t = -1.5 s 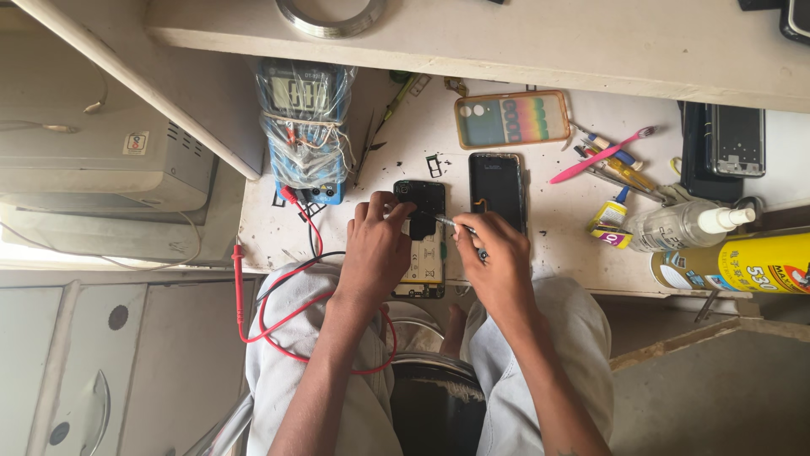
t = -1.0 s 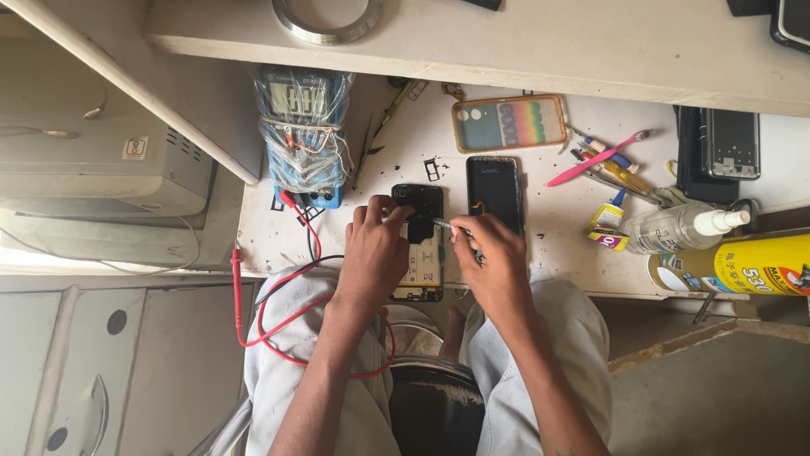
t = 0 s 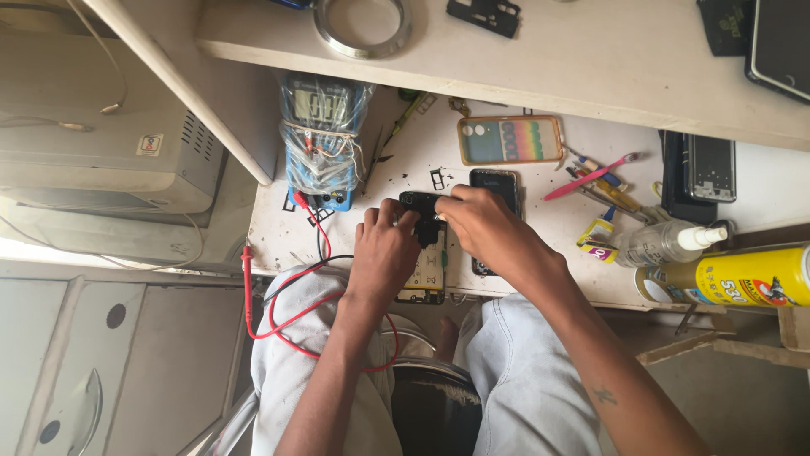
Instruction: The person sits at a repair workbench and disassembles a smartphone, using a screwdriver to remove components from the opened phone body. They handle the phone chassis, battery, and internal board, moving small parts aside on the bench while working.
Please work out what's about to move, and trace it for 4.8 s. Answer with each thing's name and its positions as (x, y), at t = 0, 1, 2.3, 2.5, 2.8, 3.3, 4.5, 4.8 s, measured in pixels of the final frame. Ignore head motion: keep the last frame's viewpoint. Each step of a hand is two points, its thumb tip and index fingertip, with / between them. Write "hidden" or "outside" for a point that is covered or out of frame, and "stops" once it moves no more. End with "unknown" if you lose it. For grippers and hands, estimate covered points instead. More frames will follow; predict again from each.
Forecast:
left hand: (412, 241)/(415, 214) (384, 252)/(393, 233) (417, 260)/(421, 237) (432, 249)/(429, 230) (436, 221)/(431, 204) (427, 203)/(422, 184) (433, 210)/(425, 185) (436, 209)/(430, 180)
right hand: (443, 224)/(447, 224) (396, 230)/(412, 228) (432, 229)/(453, 230) (468, 231)/(448, 202) (446, 194)/(444, 187) (434, 185)/(435, 178) (425, 190)/(426, 183) (447, 187)/(447, 179)

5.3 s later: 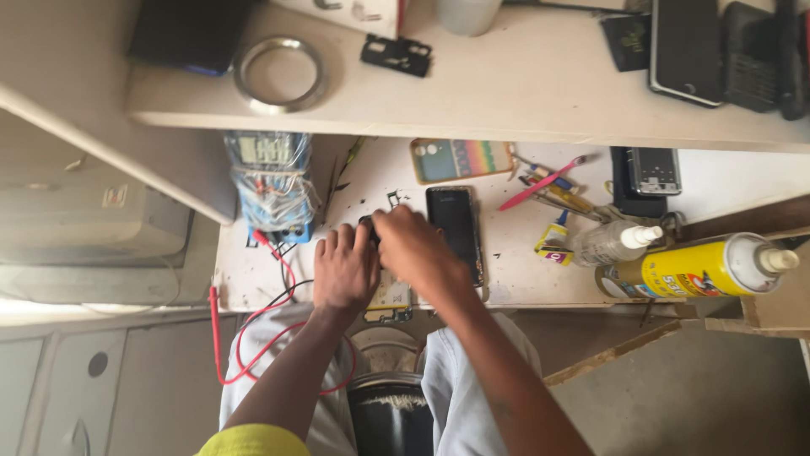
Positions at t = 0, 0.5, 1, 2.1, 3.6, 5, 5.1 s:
silver precision screwdriver: hidden (413, 206) (403, 212) (387, 210) (371, 208) hidden hidden
left hand: (375, 255)/(366, 227) (368, 250)/(359, 223) (366, 250)/(363, 223) (357, 250)/(363, 227) (358, 253)/(362, 227) stops
right hand: (385, 247)/(386, 238) (415, 212)/(411, 203) (403, 216)/(400, 205) (388, 210)/(387, 202) (368, 200)/(386, 207) (384, 207)/(396, 208) (382, 207)/(390, 207)

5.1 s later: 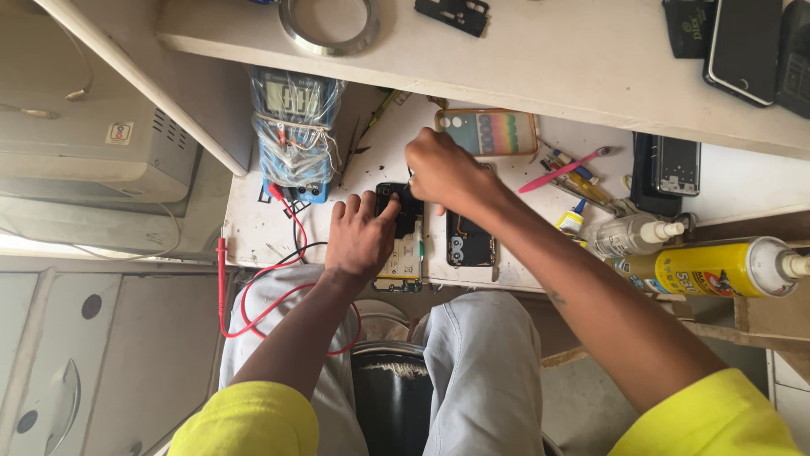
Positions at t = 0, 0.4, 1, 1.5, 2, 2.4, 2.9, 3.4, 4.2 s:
silver precision screwdriver: hidden hidden (517, 214) (521, 197) stops
left hand: (388, 224)/(395, 197) (389, 229)/(396, 199) (394, 224)/(401, 196) (395, 218)/(401, 190) (399, 217)/(400, 189) (398, 213)/(399, 185) stops
right hand: (422, 176)/(430, 176) (416, 187)/(429, 189) (516, 230)/(525, 224) (441, 179)/(442, 173) (432, 168)/(437, 168) (434, 171)/(439, 171) (434, 182)/(441, 179) (435, 187)/(443, 182) (452, 164)/(461, 159)

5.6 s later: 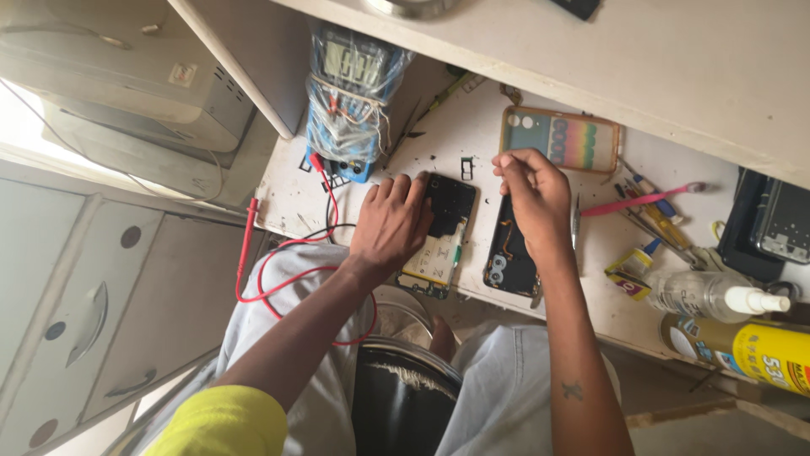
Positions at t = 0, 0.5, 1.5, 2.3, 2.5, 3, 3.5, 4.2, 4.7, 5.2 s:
left hand: (426, 205)/(423, 173) (449, 232)/(461, 196) (445, 223)/(423, 178) (444, 220)/(424, 175) (443, 219)/(425, 176) (440, 219)/(428, 179) (456, 242)/(466, 199) (445, 241)/(458, 207) (427, 212)/(417, 172) (431, 208)/(417, 159)
right hand: (505, 158)/(496, 162) (501, 172)/(500, 169) (503, 170)/(505, 166) (501, 169)/(497, 164) (493, 168)/(490, 162) (481, 149)/(480, 146) (489, 151)/(488, 148) (484, 155)/(483, 159) (478, 190)/(476, 187) (473, 207)/(471, 197)

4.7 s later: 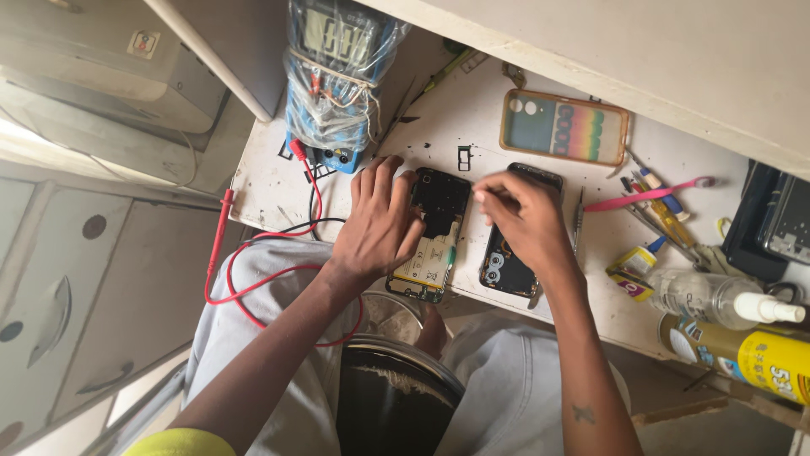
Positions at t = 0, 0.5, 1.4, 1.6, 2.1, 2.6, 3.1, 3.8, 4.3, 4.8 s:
right hand: (477, 195)/(474, 191) (471, 214)/(469, 202) (463, 216)/(464, 207) (464, 216)/(462, 207) (470, 209)/(469, 202) (465, 209)/(469, 194) (459, 209)/(464, 196) (461, 210)/(465, 204) (476, 204)/(476, 194) (570, 220)/(590, 233)

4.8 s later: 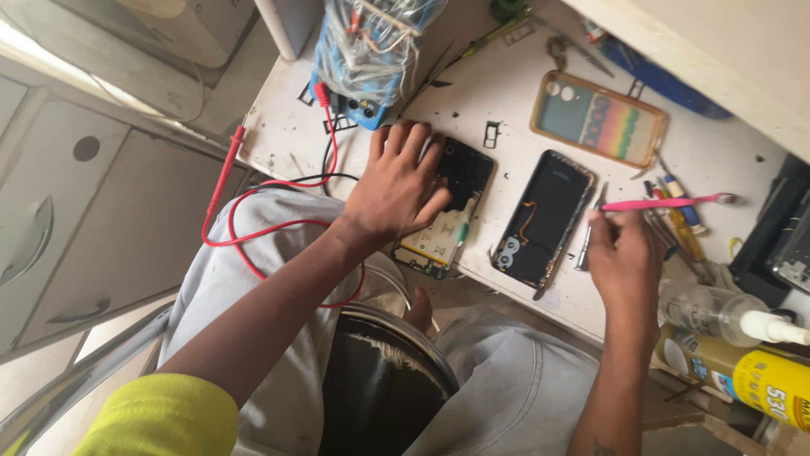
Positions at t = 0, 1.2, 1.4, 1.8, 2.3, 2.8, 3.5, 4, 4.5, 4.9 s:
silver precision screwdriver: (591, 232) (566, 211) (561, 208) (559, 206) (559, 204) (560, 204) (557, 208) (555, 210) (553, 210) (549, 207)
left hand: (445, 188)/(434, 140) (463, 200)/(441, 159) stops
right hand: (587, 218)/(604, 234) (566, 209)/(560, 201) (564, 204)/(556, 198) (562, 204)/(552, 198) (559, 203)/(550, 196) (562, 201)/(553, 195) (564, 209)/(555, 199) (561, 211)/(550, 203) (553, 213)/(544, 204) (538, 204)/(538, 198)

